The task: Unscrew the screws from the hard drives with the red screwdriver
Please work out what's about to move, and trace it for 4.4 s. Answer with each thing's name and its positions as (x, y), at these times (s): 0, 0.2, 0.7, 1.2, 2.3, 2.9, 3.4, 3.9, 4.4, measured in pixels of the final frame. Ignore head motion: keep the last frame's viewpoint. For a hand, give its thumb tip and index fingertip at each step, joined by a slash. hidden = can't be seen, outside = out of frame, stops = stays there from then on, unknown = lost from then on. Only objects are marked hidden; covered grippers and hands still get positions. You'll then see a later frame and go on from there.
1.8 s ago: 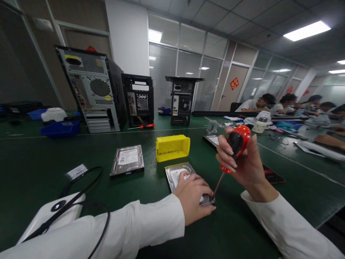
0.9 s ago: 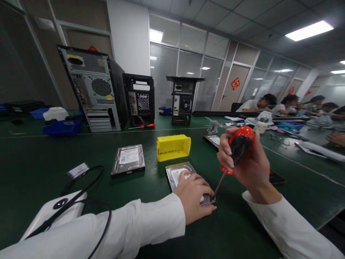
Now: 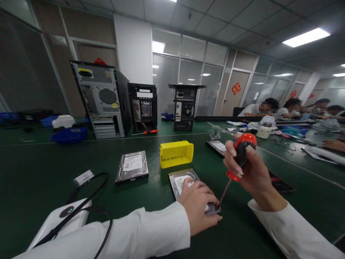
red and black screwdriver: (239, 162) (238, 161) (238, 161) (237, 161) (235, 163) (232, 160) (232, 158) (239, 158) (238, 160)
right hand: (247, 148)/(236, 142) (258, 140)/(235, 140) (248, 146)/(234, 141) (253, 146)/(233, 143) (249, 141)/(230, 141) (244, 143)/(228, 136) (243, 139)/(230, 131) (253, 137)/(238, 134) (246, 139)/(233, 138)

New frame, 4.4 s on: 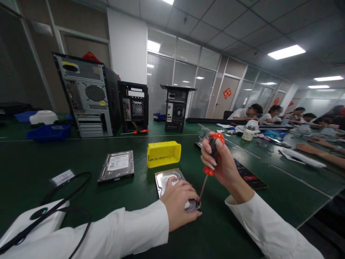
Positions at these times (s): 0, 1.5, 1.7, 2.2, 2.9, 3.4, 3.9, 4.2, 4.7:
right hand: (220, 140)/(209, 138) (225, 140)/(208, 139) (225, 136)/(208, 138) (228, 137)/(209, 137) (226, 137)/(211, 140) (216, 146)/(210, 141) (221, 143)/(215, 144) (229, 137)/(214, 139) (224, 142)/(215, 143)

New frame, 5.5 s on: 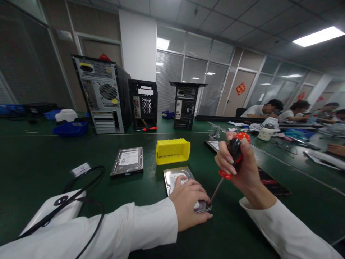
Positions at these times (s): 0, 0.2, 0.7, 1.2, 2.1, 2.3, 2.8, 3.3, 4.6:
red and black screwdriver: (231, 160) (230, 159) (227, 161) (241, 150) (207, 154) (204, 155) (202, 155) (207, 161) (207, 161)
left hand: (213, 220)/(210, 208) (213, 220)/(210, 208) (213, 219)/(210, 208) (213, 219)/(211, 209) (165, 150)/(164, 148) (164, 146)/(158, 138) (159, 149)/(158, 140) (156, 152)/(158, 144) (168, 166)/(172, 164)
right hand: (241, 140)/(231, 142) (245, 138)/(228, 141) (219, 152)/(223, 143) (262, 133)/(239, 131) (205, 157)/(206, 149) (202, 157)/(205, 152) (201, 155)/(203, 154) (191, 165)/(189, 163) unknown

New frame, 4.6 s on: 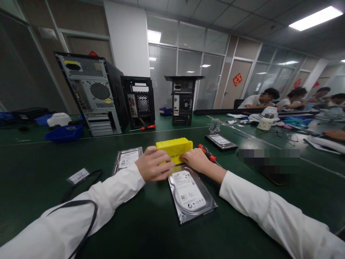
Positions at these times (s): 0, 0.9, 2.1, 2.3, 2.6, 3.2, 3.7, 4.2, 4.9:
left hand: (170, 166)/(174, 163) (180, 196)/(182, 191) (184, 225)/(183, 216) (185, 226)/(183, 217) (183, 221)/(182, 212) (178, 214)/(178, 210) (181, 222)/(182, 211) (185, 227)/(184, 212) (185, 228)/(184, 214)

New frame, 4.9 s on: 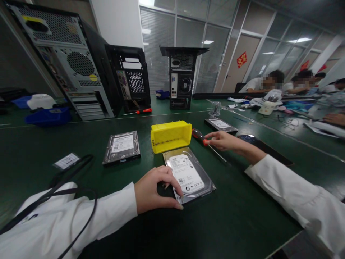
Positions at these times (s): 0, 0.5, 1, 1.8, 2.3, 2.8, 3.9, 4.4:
red and black screwdriver: (203, 140) (189, 142) (199, 117) (195, 122) (186, 131) (182, 129) (181, 99) (196, 91)
yellow plastic bin: (171, 136) (159, 138) (158, 129) stops
left hand: (183, 210)/(181, 197) (182, 210)/(181, 196) (184, 204)/(180, 192) (183, 205)/(180, 192) (182, 207)/(178, 189) (183, 192)/(182, 171) (184, 177)/(181, 165) (186, 180)/(184, 164)
right hand: (208, 140)/(208, 139) (186, 146)/(189, 143) (198, 117)/(192, 118) (188, 135)/(185, 122) (178, 145)/(174, 133) (178, 145)/(176, 131) (185, 76)/(174, 103) (198, 86)/(186, 109)

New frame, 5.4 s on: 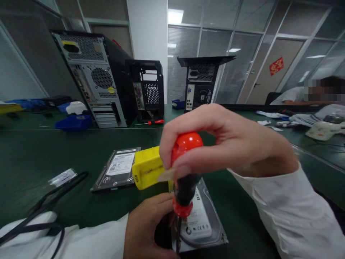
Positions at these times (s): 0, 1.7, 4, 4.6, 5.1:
red and black screwdriver: (185, 186) (205, 184) hidden hidden hidden
left hand: outside/(186, 221) (190, 250)/(190, 214) (187, 230)/(191, 214) outside/(187, 217) unknown
right hand: (168, 162)/(170, 178) (178, 169)/(176, 173) unknown

